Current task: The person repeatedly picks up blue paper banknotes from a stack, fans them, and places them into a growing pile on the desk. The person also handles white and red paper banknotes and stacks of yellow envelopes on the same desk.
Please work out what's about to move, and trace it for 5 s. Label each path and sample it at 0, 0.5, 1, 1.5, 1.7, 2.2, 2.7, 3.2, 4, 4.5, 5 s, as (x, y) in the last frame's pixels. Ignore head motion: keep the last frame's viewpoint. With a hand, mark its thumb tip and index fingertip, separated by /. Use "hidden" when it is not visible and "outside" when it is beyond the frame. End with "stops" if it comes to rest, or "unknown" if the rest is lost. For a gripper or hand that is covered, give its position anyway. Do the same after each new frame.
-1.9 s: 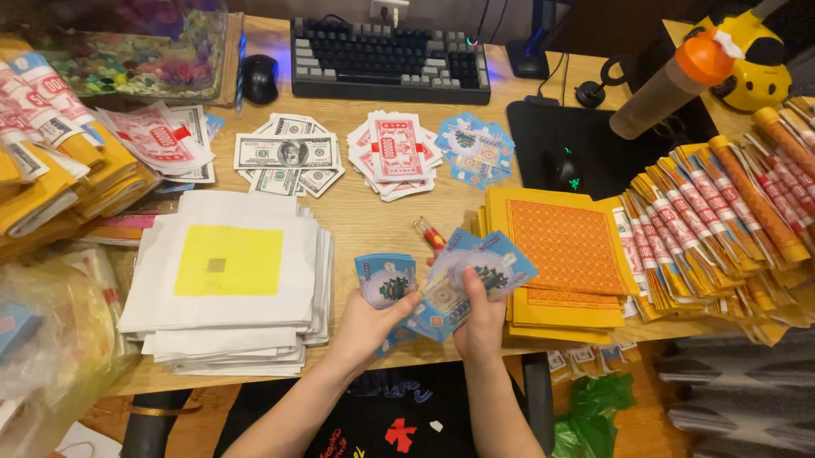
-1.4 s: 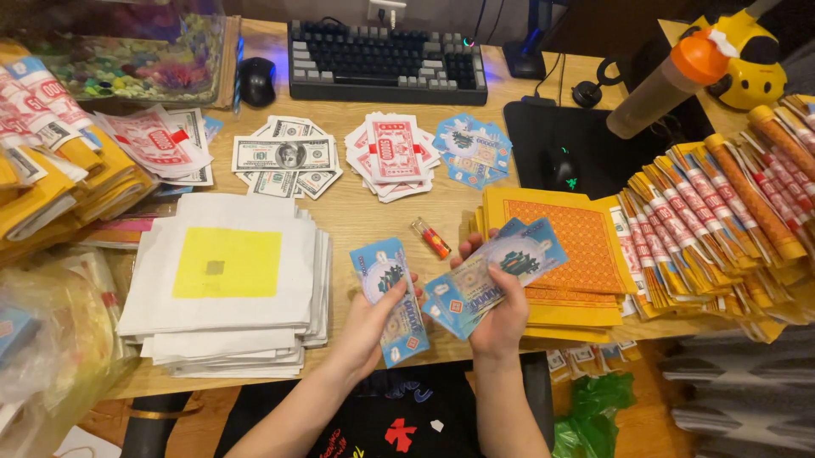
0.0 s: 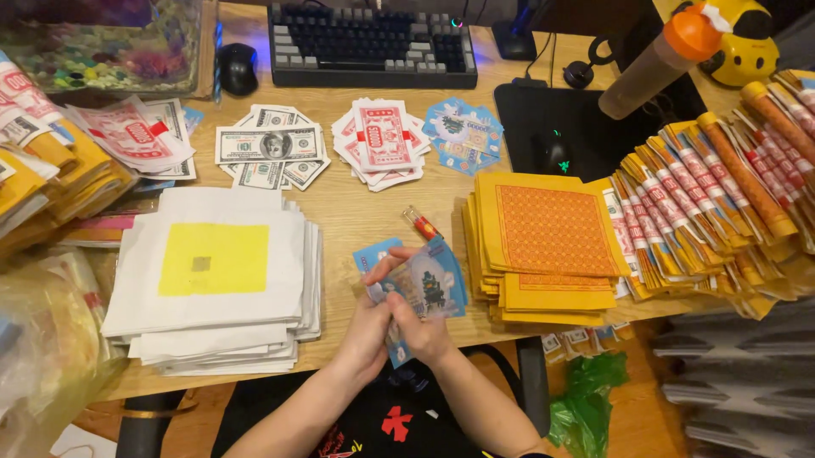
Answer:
thick stack of blue banknotes: (386, 295) (345, 289) (340, 271) (334, 263) (340, 266) (349, 269) (355, 274) (365, 286) stops
small bunch of blue banknotes: (423, 285) (396, 297) (406, 257) (419, 234) (498, 91) (471, 130) stops
small bunch of blue banknotes: hidden hidden hidden hidden hidden hidden hidden hidden (417, 281) (469, 279) (418, 298)
left hand: (410, 287)/(411, 266) (388, 286)/(382, 278) (373, 256)/(374, 251) (361, 256)/(362, 245) (357, 252)/(365, 241) (372, 258)/(372, 251) (383, 262)/(368, 249) (390, 273)/(383, 253) (397, 285)/(390, 268) (390, 277)/(397, 275) (406, 294)/(403, 281)
right hand: (395, 293)/(396, 254) (385, 321)/(371, 315) (409, 260)/(409, 244) (450, 217)/(446, 202) (512, 109)/(517, 112) (484, 133)/(494, 136) (450, 150)/(452, 134) (374, 304)/(372, 260) (408, 295)/(413, 274) (464, 273)/(473, 263) (412, 302)/(419, 292)

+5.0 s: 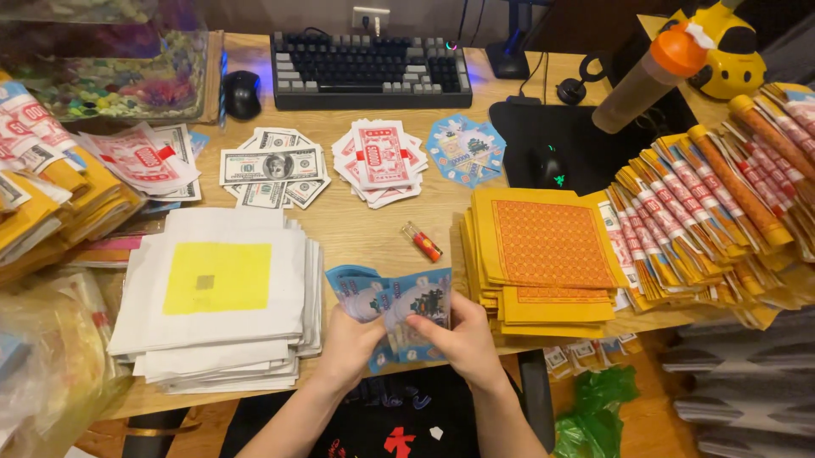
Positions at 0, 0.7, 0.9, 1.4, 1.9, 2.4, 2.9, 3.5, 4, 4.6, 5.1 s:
thick stack of blue banknotes: (363, 305) (367, 306) (365, 304) (379, 311) (365, 308) (384, 322) (377, 317) (376, 306) (367, 300) (364, 303) (358, 305)
small bunch of blue banknotes: (418, 313) (439, 295) (444, 289) (458, 296) (449, 302) (464, 284) (427, 265) (475, 149) (464, 151) stops
small bunch of blue banknotes: hidden hidden hidden hidden hidden hidden hidden hidden hidden (418, 280) (390, 311)
left hand: (405, 309)/(403, 297) (403, 305)/(399, 297) (400, 302)/(395, 292) (405, 304)/(413, 293) (384, 292)/(394, 288) (395, 310)/(400, 297) (402, 303)/(394, 284) (397, 294)/(394, 289) (388, 282)/(382, 273) (378, 288)/(370, 269) (402, 309)/(397, 298)
right hand: (412, 318)/(418, 307) (440, 288)/(441, 292) (440, 286)/(446, 277) (455, 291)/(452, 266) (462, 290)/(434, 259) (470, 278)/(480, 230) (431, 263)/(429, 241) (476, 137)/(485, 114) (418, 199)/(409, 207) (434, 271)/(439, 271) (398, 305)/(406, 295)

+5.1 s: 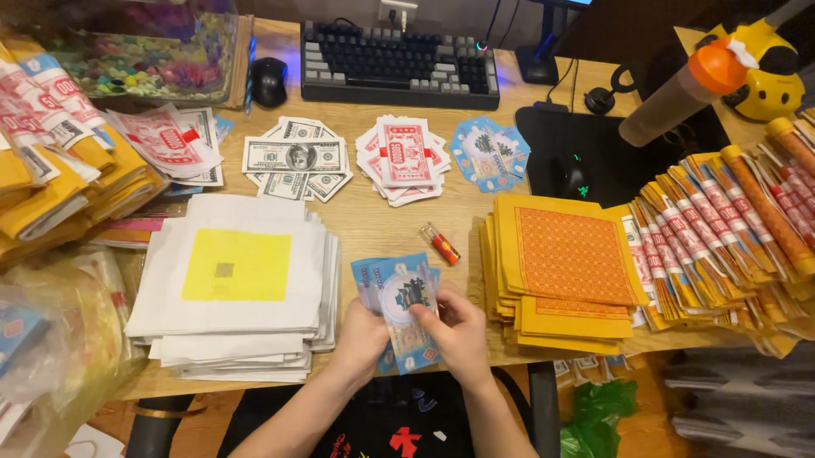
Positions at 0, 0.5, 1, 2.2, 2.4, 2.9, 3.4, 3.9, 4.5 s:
thick stack of blue banknotes: (374, 303) (385, 308) (387, 306) (401, 321) (395, 317) (355, 289) (380, 296) (383, 305) (384, 304)
small bunch of blue banknotes: (411, 313) (458, 303) (437, 322) (461, 290) (466, 288) (472, 204) (498, 140) (494, 153) (494, 153)
left hand: (419, 310)/(414, 299) (411, 297)/(412, 290) (421, 306)/(421, 297) (422, 305)/(423, 280) (394, 295)/(410, 288) (376, 270)/(381, 263) (397, 274)/(391, 270) (401, 279)/(391, 265) (403, 293)/(409, 292)
right hand: (416, 306)/(424, 297) (457, 299)/(470, 277) (425, 305)/(430, 298) (450, 295)/(450, 261) (464, 280)/(445, 265) (526, 194)/(531, 182) (531, 144)/(540, 143) (416, 276)/(415, 241) (462, 288)/(465, 285)

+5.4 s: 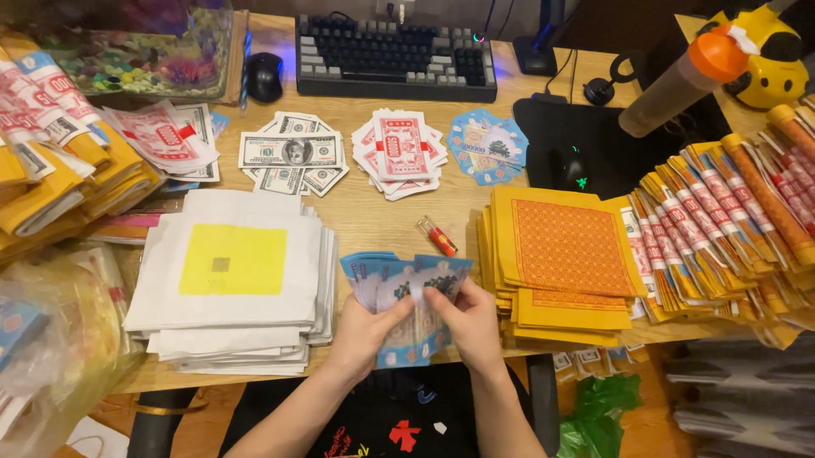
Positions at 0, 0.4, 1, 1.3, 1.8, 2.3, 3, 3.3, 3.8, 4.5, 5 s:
thick stack of blue banknotes: (377, 303) (376, 301) (382, 299) (386, 303) (399, 316) (400, 318) (353, 286) (370, 290) (392, 299) (390, 312) (385, 302)
small bunch of blue banknotes: (430, 303) (437, 303) (446, 289) (450, 294) (499, 297) (471, 302) (422, 258) (518, 130) (490, 149) stops
left hand: (411, 298)/(409, 280) (405, 295)/(402, 280) (406, 292)/(406, 290) (414, 296)/(416, 294) (416, 307)/(423, 290) (419, 313)/(423, 293) (384, 280)/(373, 264) (386, 274)/(391, 265) (414, 289)/(416, 286) (418, 306)/(416, 290) (408, 295)/(412, 282)
right hand: (430, 291)/(431, 285) (436, 297)/(445, 274) (446, 280)/(448, 272) (442, 288)/(453, 274) (500, 291)/(495, 269) (452, 304)/(445, 271) (473, 246)/(469, 237) (553, 121)/(555, 113) (537, 102)/(545, 93) (407, 314)/(406, 283) (442, 287)/(447, 268)

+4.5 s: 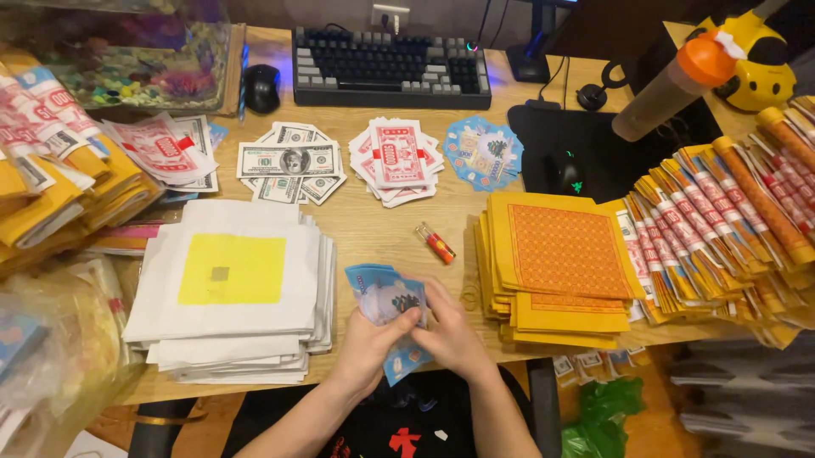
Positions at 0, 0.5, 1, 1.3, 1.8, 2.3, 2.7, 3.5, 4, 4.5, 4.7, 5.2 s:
thick stack of blue banknotes: (390, 318) (385, 309) (382, 304) (383, 307) (375, 309) (378, 308) (382, 315) (392, 313) (404, 321) (394, 318) (379, 309) (392, 308)
small bunch of blue banknotes: hidden (431, 293) (442, 302) (427, 356) (418, 323) (470, 283) (454, 334) (452, 303) (501, 299) (452, 278) (413, 262) (490, 148)
left hand: (417, 312)/(415, 295) (408, 300)/(411, 288) (409, 300)/(411, 291) (411, 304)/(410, 300) (423, 314)/(420, 295) (400, 296)/(406, 292) (415, 312)/(408, 290) (419, 306)/(418, 290) (421, 315)/(425, 296) (416, 311)/(412, 284) (409, 302)/(406, 282) (412, 298)/(411, 286)
right hand: (407, 320)/(405, 289) (441, 292)/(446, 273) (444, 310)/(447, 299) (429, 336)/(432, 329) (417, 320)/(420, 296) (475, 280)/(479, 269) (445, 336)/(444, 289) (439, 296)/(450, 279) (485, 299)/(495, 266) (442, 289)/(435, 261) (437, 276)/(431, 264) (505, 134)/(503, 133)

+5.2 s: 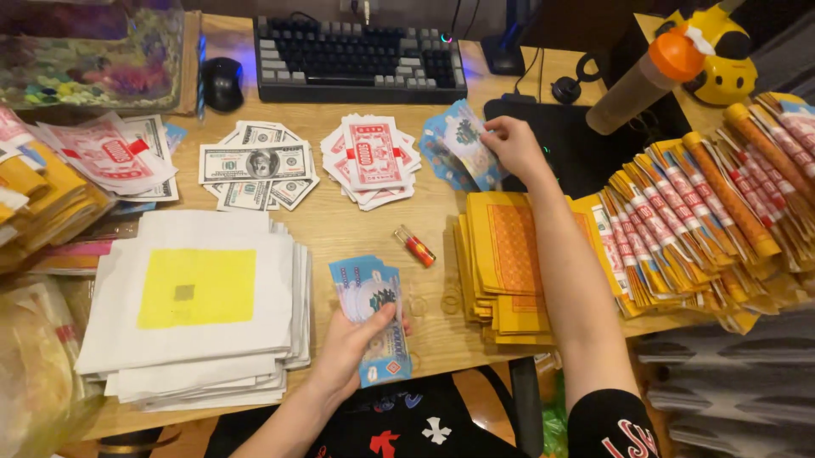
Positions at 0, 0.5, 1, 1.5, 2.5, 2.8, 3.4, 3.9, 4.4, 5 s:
thick stack of blue banknotes: (373, 318) (363, 313) (361, 315) (358, 314) (355, 319) (356, 315) (373, 323) (385, 334) (387, 336) (378, 338)
small bunch of blue banknotes: hidden hidden (411, 303) (413, 340) (413, 340) (427, 318) (451, 317) (454, 341) (466, 343) (461, 314)
left hand: (393, 307)/(392, 293) (389, 301)/(383, 292) (379, 307)/(382, 289) (388, 314)/(378, 289) (396, 322)/(392, 305) (387, 312)/(386, 296) (389, 309)/(395, 294) (399, 326)/(405, 311) (404, 330)/(412, 312) (383, 319)/(393, 294)
right hand: (483, 130)/(482, 129) (425, 228)/(415, 215) (409, 305)/(413, 284) (413, 323)/(412, 311) (399, 330)/(404, 328) (427, 302)/(429, 291) (449, 313)/(427, 283) (445, 337)/(433, 311) (453, 336)/(455, 311) (451, 306)/(435, 291)

